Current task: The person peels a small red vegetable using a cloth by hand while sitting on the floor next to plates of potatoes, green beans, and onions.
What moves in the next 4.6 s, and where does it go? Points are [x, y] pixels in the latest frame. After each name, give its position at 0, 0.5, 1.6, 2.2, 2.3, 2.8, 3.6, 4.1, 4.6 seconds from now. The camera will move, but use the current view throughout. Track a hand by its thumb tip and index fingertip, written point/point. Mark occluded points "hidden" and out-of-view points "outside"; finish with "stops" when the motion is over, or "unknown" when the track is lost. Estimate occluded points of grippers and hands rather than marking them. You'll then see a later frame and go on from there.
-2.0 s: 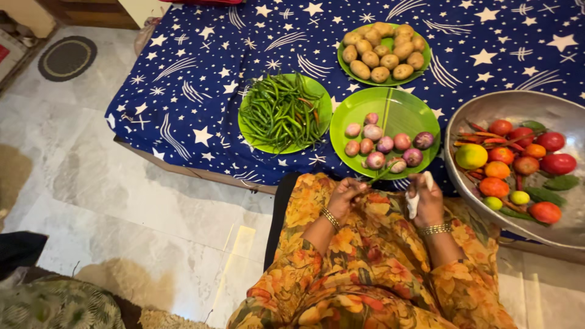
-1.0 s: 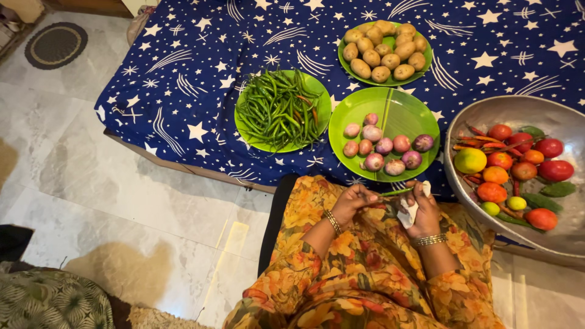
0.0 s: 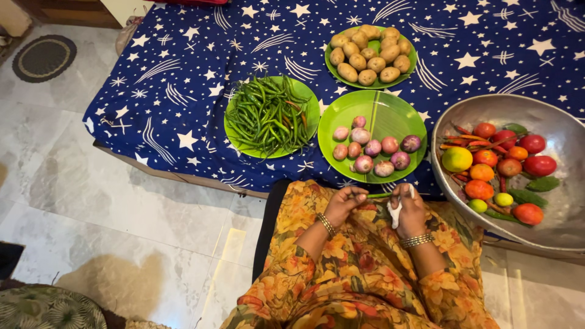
white cloth: [396, 211] [389, 199] [421, 193] [397, 195] [397, 194] [395, 194] [391, 203] [472, 201] [506, 206]
green chili: [378, 196] [382, 210] [354, 189] [270, 114] hidden hidden hidden hidden hidden
left hand: [363, 197]/[365, 193] [373, 210]/[373, 205] [346, 190]/[345, 189] [277, 110]/[273, 108] [282, 104]/[280, 102] [289, 111]/[289, 110] [331, 182]/[327, 175] [346, 194]/[346, 188] [345, 193]/[347, 189]
right hand: [407, 185]/[396, 193] [424, 197]/[393, 174] [421, 187]/[409, 197] [402, 182]/[388, 194] [401, 183]/[389, 194] [399, 184]/[386, 195] [393, 195]/[381, 204] [459, 202]/[452, 200] [508, 218]/[509, 209]

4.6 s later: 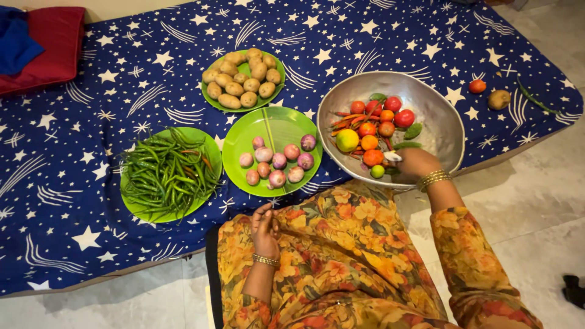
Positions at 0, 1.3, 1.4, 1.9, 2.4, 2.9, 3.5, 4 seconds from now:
white cloth: [392, 158] [379, 155] [348, 171] [285, 222] [292, 219] [307, 195] [304, 227] [313, 203]
green chili: hidden hidden [329, 163] [301, 190] [273, 217] [262, 200] [306, 199] [292, 208]
left hand: [268, 212]/[268, 207] [268, 210]/[269, 205] [270, 210]/[271, 205] [283, 217]/[282, 213] [256, 216]/[261, 216] [252, 217]/[260, 216] [294, 221]/[293, 216] [274, 218]/[274, 215]
right hand: [397, 167]/[395, 160] [375, 165]/[369, 156] [340, 182]/[338, 178] [291, 227]/[290, 217] [298, 225]/[296, 219] [299, 193]/[293, 191] [293, 201]/[287, 212] [308, 186]/[303, 197]

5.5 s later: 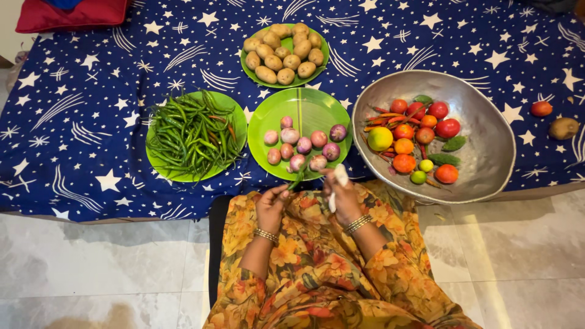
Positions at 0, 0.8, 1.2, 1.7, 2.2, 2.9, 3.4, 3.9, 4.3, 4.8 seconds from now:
white cloth: [337, 183] [336, 190] [340, 186] [312, 196] [323, 199] [335, 183] [326, 194] [334, 182] [310, 200] [323, 197]
green chili: [298, 178] [313, 191] [297, 183] [314, 200] [322, 191] [279, 177] [309, 194] [294, 182] [321, 196] [323, 193]
left hand: [286, 192]/[286, 187] [298, 198]/[300, 196] [278, 189]/[282, 191] [303, 202]/[307, 202] [298, 196]/[298, 202] [272, 187]/[277, 189] [300, 200]/[301, 197] [277, 190]/[280, 191] [301, 204]/[306, 200] [294, 195]/[293, 201]
right hand: [329, 175]/[321, 175] [331, 175]/[323, 184] [339, 170]/[329, 178] [301, 201]/[296, 196] [315, 187]/[308, 191] [323, 182]/[320, 175] [314, 185]/[308, 189] [325, 177]/[321, 172] [300, 204]/[296, 200] [316, 186]/[309, 191]

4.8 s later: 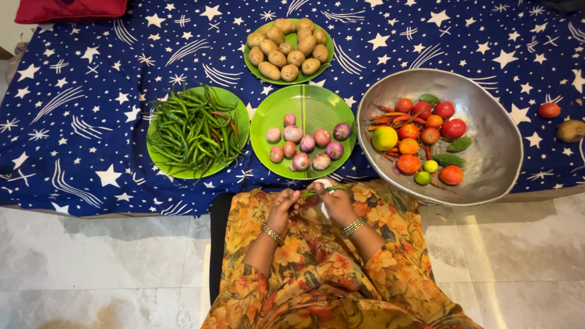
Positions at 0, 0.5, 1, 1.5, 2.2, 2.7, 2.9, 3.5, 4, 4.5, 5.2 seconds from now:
white cloth: [324, 195] [332, 183] [328, 193] [339, 183] [332, 189] [346, 179] [324, 189] [339, 182] [320, 191] [345, 181] [342, 180]
green chili: [324, 191] [299, 183] [326, 187] [291, 182] [321, 180] [301, 174] [313, 179] [313, 184] [327, 181] [319, 182] [200, 138]
left hand: [296, 192]/[295, 198] [282, 188]/[285, 189] [300, 195]/[300, 198] [276, 186]/[278, 187] [300, 195]/[302, 193] [280, 189]/[282, 189] [294, 194]/[295, 191] [299, 194]/[299, 189] [303, 194]/[304, 192] [299, 191]/[299, 187] [220, 140]/[212, 137]
right hand: [318, 184]/[311, 189] [319, 183]/[318, 173] [318, 185]/[316, 185] [334, 172]/[328, 175] [321, 181]/[317, 183] [342, 169]/[336, 172] [314, 190]/[312, 175] [332, 172]/[328, 176] [313, 189]/[309, 185] [344, 166]/[337, 171] [342, 166]/[335, 173]

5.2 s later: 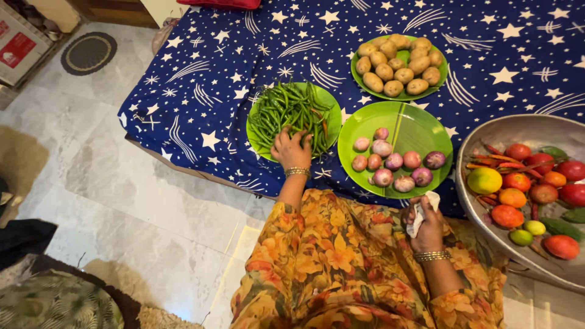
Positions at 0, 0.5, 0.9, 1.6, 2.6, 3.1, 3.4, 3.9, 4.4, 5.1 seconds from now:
white cloth: [421, 212] [433, 208] [429, 206] [437, 189] [409, 160] [395, 145] [413, 172] [422, 189] outside [579, 299]
green plate of green chilies: [293, 122] [293, 122] [296, 119] [289, 111] [316, 108] [339, 123] [359, 143] [353, 141] [359, 142] [356, 145]
green plate of onions: [395, 149] [395, 149] [395, 149] [397, 144] [310, 76] stops
metal bowl of mixed vegetables: [544, 199] [544, 199] [544, 199] [544, 199] [544, 199] [544, 199] [544, 199] [544, 199] [544, 199] outside
left hand: [311, 137]/[304, 133] [315, 162]/[289, 164] [297, 154]/[289, 155] [290, 150]/[278, 146] [301, 150]/[291, 136] [310, 156]/[305, 141] [321, 162]/[319, 151] [308, 154]/[305, 153] [306, 152]/[312, 150] [312, 156]/[309, 155]
right hand: [426, 197]/[415, 202] [430, 196]/[430, 197] [422, 195]/[425, 188] [425, 183]/[426, 183] [354, 106]/[348, 105] [398, 128]/[383, 127] [411, 159]/[404, 158] [414, 187]/[414, 178] outside outside/[582, 268]

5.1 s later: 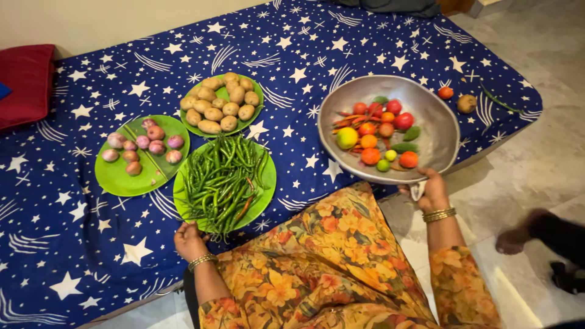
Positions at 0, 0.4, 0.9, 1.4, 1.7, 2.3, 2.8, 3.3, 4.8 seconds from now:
white cloth: [417, 189] [431, 169] [458, 116] [379, 104] [379, 106] [362, 102] [301, 215] [306, 203] [304, 181]
green plate of green chilies: [225, 186] [223, 184] [219, 191] [219, 193] [222, 193] [223, 190] [212, 189] stops
metal bowl of mixed vegetables: [388, 129] [407, 110] [401, 110] stops
small red tomato: [367, 129] [367, 129] [367, 129] [361, 122] [357, 118] [348, 107] [292, 204] [291, 214] [293, 184]
left hand: [192, 221]/[189, 221] [188, 221]/[184, 220] [179, 222]/[171, 221] [177, 224]/[170, 222] [180, 224]/[170, 222] [180, 221]/[170, 219] [291, 223]/[276, 206] [297, 225]/[282, 208] [289, 195]/[285, 183]
right hand: [422, 167]/[406, 170] [437, 142]/[422, 146] [448, 118]/[452, 112] [378, 111]/[377, 106] [375, 115]/[386, 103] [353, 100]/[352, 95] [302, 184]/[289, 196] [304, 190]/[294, 203] [300, 167]/[294, 177]

